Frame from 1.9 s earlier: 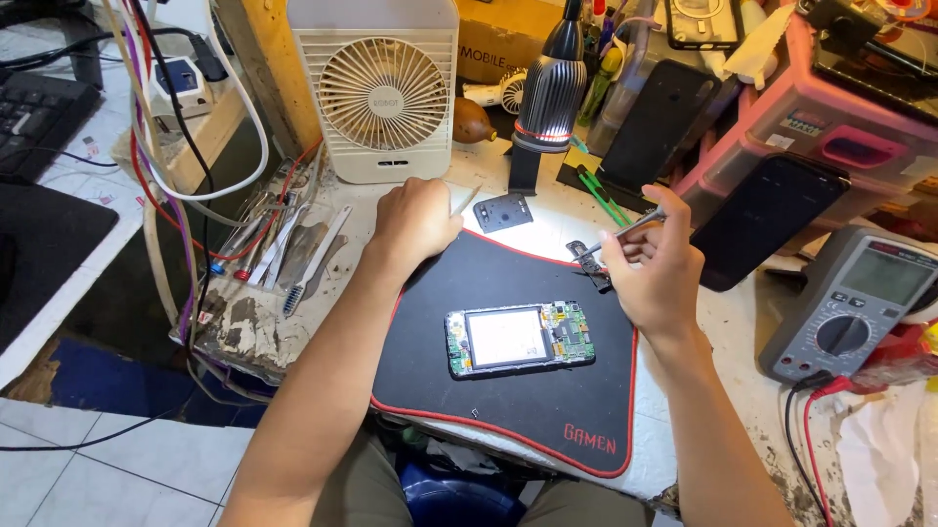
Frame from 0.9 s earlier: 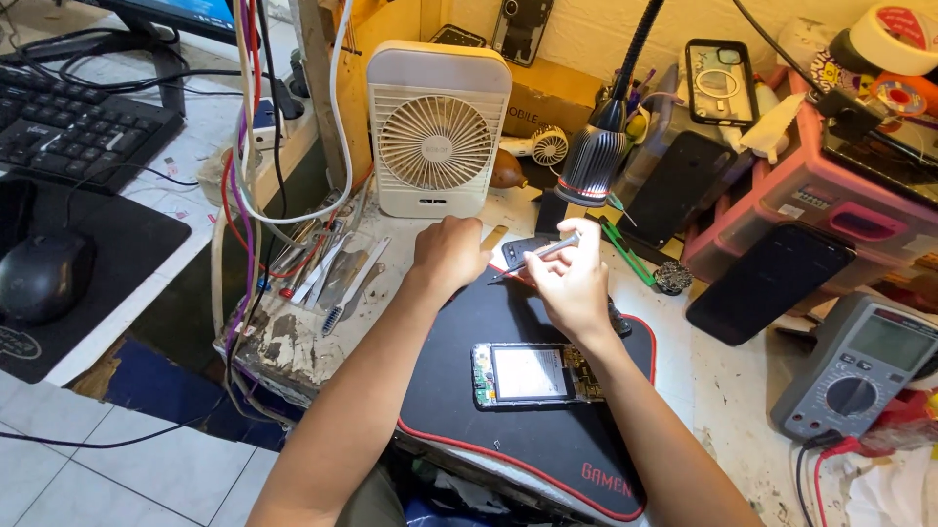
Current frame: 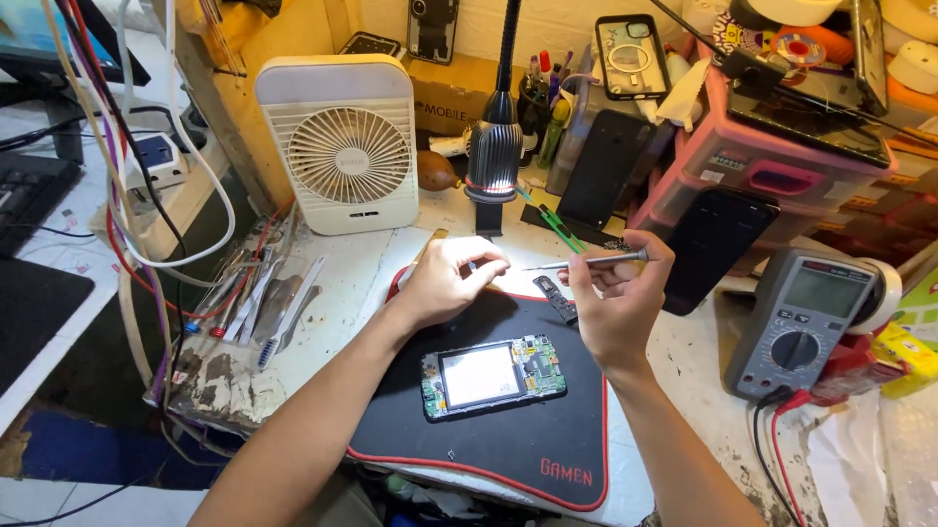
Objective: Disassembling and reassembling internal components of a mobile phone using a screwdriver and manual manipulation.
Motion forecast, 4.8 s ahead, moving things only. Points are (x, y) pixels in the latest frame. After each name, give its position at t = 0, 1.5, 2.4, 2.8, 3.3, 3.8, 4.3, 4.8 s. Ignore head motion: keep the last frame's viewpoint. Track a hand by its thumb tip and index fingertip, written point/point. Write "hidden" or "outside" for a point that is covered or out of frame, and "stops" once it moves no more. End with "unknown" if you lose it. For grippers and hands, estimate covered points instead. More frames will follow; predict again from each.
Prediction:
silver precision screwdriver: (592, 262) (573, 271) (571, 271) (565, 270) (605, 272) (570, 274) stops
left hand: (498, 262)/(513, 264) (509, 281)/(516, 280) (507, 282)/(513, 281) (511, 291)/(517, 286) (502, 311)/(508, 312) stops
right hand: (576, 260)/(627, 237) (554, 270)/(604, 239) (553, 272)/(602, 241) (552, 271)/(596, 237) (590, 266)/(627, 226) (561, 273)/(576, 226) (571, 270)/(591, 216) (571, 268)/(592, 214)

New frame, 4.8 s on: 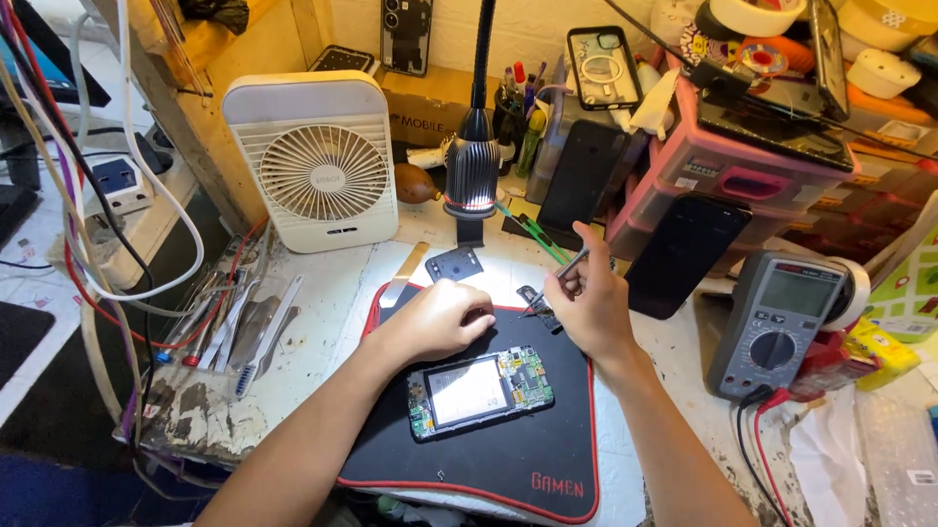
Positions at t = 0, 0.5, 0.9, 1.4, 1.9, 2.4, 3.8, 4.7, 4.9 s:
silver precision screwdriver: (558, 278) (556, 281) (553, 283) (552, 283) (550, 283) (551, 282) (621, 248) (594, 266) (556, 281)
right hand: (556, 279)/(575, 225) (555, 280)/(573, 226) (549, 283)/(566, 229) (550, 282)/(566, 229) (549, 284)/(564, 231) (550, 283)/(566, 229) (615, 247)/(636, 216) (584, 264)/(615, 220) (550, 283)/(561, 241)

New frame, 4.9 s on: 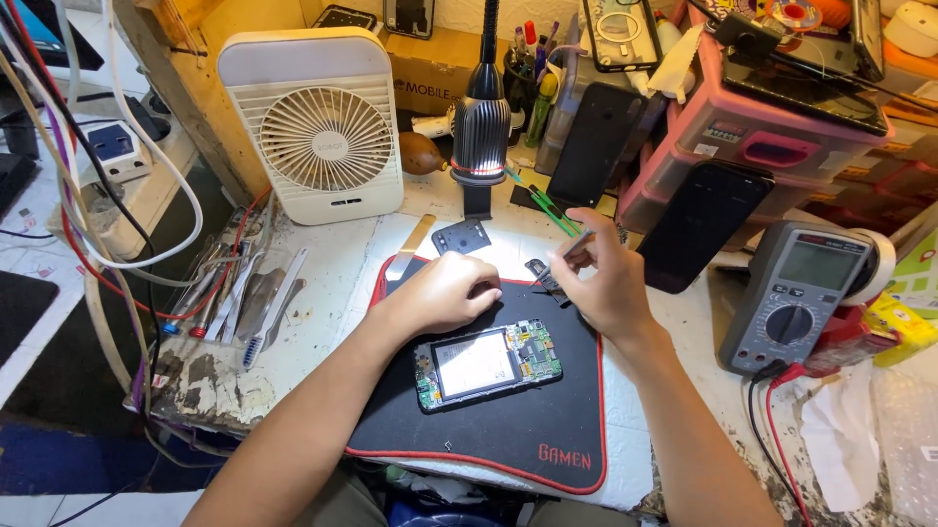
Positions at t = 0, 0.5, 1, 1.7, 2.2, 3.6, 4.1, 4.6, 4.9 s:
silver precision screwdriver: (566, 255) (560, 257) (561, 258) (592, 250) (596, 255) (553, 279) (548, 282) stops
left hand: (494, 291)/(499, 293) (494, 292)/(499, 292) (496, 293)/(496, 295) (515, 398)/(492, 322) (508, 318)/(517, 288) (509, 317)/(507, 315) stops
right hand: (559, 256)/(572, 213) (551, 261)/(565, 212) (554, 260)/(567, 212) (579, 252)/(603, 205) (580, 251)/(609, 206) (539, 289)/(545, 238) (537, 291)/(540, 241) (536, 291)/(539, 242) (537, 291)/(536, 249)

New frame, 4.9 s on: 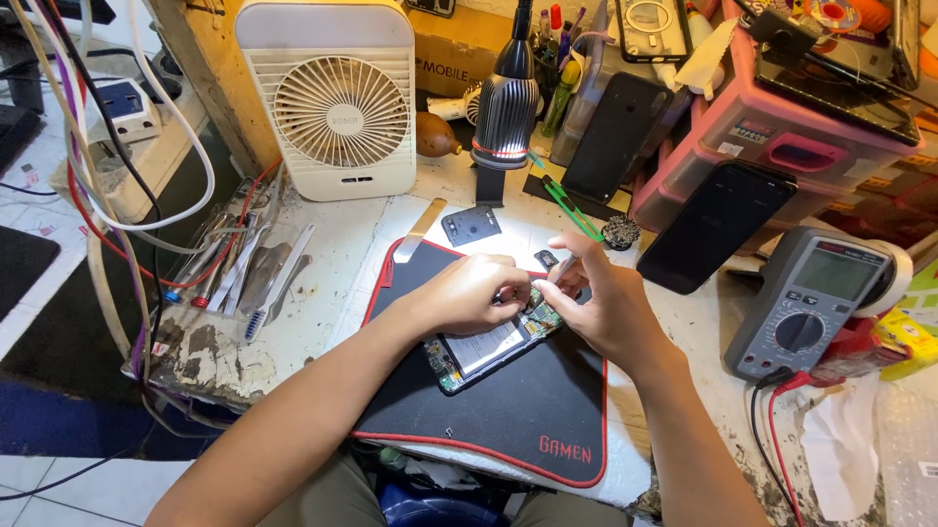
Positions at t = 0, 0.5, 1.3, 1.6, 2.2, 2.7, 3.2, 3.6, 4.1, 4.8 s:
silver precision screwdriver: (558, 277) (537, 289) (551, 284) (555, 282) (549, 284) (577, 272) (582, 273) (590, 267) (596, 266) (629, 341)
left hand: (515, 306)/(517, 304) (515, 307)/(517, 304) (513, 306)/(514, 303) (517, 306)/(515, 302) (512, 307)/(515, 303) (505, 300)/(523, 307) (502, 309)/(519, 324) (482, 282)/(508, 294) (494, 302)/(510, 326) (509, 345)/(466, 310)
right hand: (548, 282)/(552, 239) (532, 308)/(532, 274) (524, 308)/(543, 266) (534, 298)/(549, 268) (539, 299)/(542, 264) (563, 279)/(572, 234) (563, 280)/(572, 237) (568, 268)/(583, 225) (573, 269)/(587, 225) (614, 337)/(619, 308)

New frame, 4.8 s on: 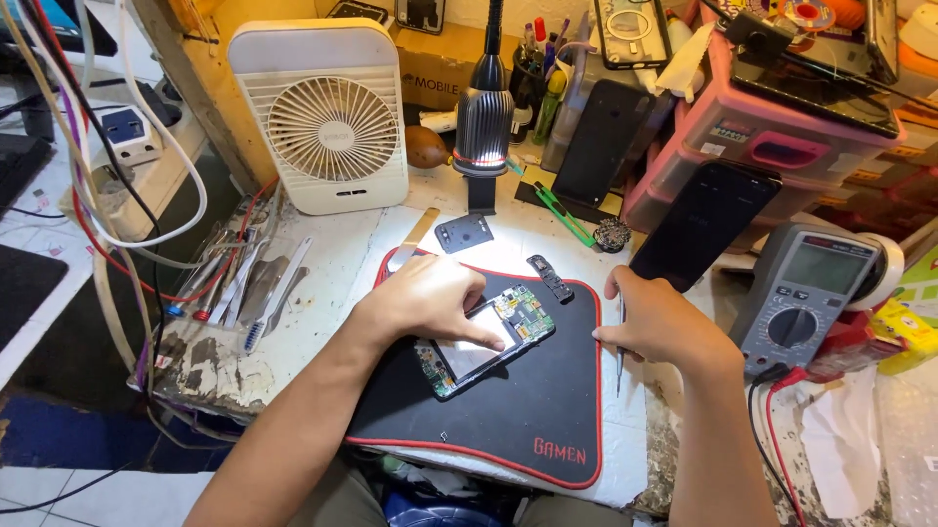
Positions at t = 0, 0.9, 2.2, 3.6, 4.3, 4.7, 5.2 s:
opened smartphone with exposed battery: (485, 341) (484, 340) (501, 243) (492, 289) (505, 305) stops
silver precision screwdriver: (620, 340) hidden (613, 366) stops
narrow black phone speaker cover: (550, 278) (550, 278) (550, 278) (550, 278) (594, 225) (581, 223) (574, 241)
left hand: (501, 346)/(459, 314) (486, 287)/(458, 290) (510, 243)/(503, 222) (504, 251)/(515, 252) (517, 284)/(531, 272) stops
right hand: (608, 337)/(612, 307) (517, 355)/(548, 300) (503, 284)/(512, 245) (577, 264)/(580, 262) (598, 240)/(606, 239) (589, 244)/(592, 226) (584, 257)/(600, 203)

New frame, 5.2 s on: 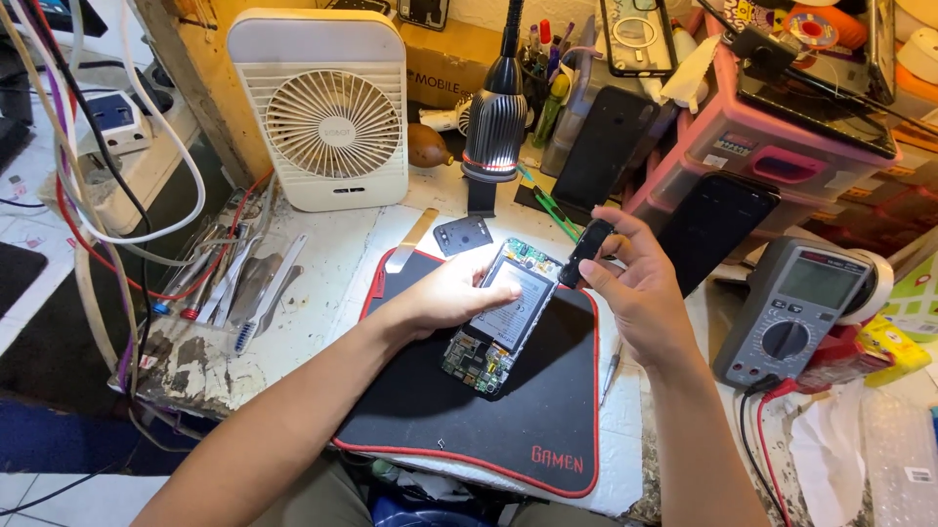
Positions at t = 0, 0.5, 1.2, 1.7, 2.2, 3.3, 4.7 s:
opened smartphone with exposed battery: (501, 318) (517, 320) (515, 323) (514, 324) (515, 325) (510, 326) (472, 357)
narrow black phone speaker cover: (585, 253) (564, 248) (547, 252) (531, 265) (533, 265) (531, 263) (526, 291)
left hand: (517, 292)/(530, 274) (521, 291)/(527, 279) (520, 287)/(528, 288) (518, 282)/(522, 295) (510, 249)/(521, 280) (514, 248)/(523, 261) (505, 263)/(507, 281)
right hand: (586, 267)/(603, 213) (592, 254)/(606, 242) (579, 254)/(581, 266) (556, 264)/(567, 267) (555, 259)/(564, 260) (546, 265)/(542, 290) (539, 282)/(542, 327)

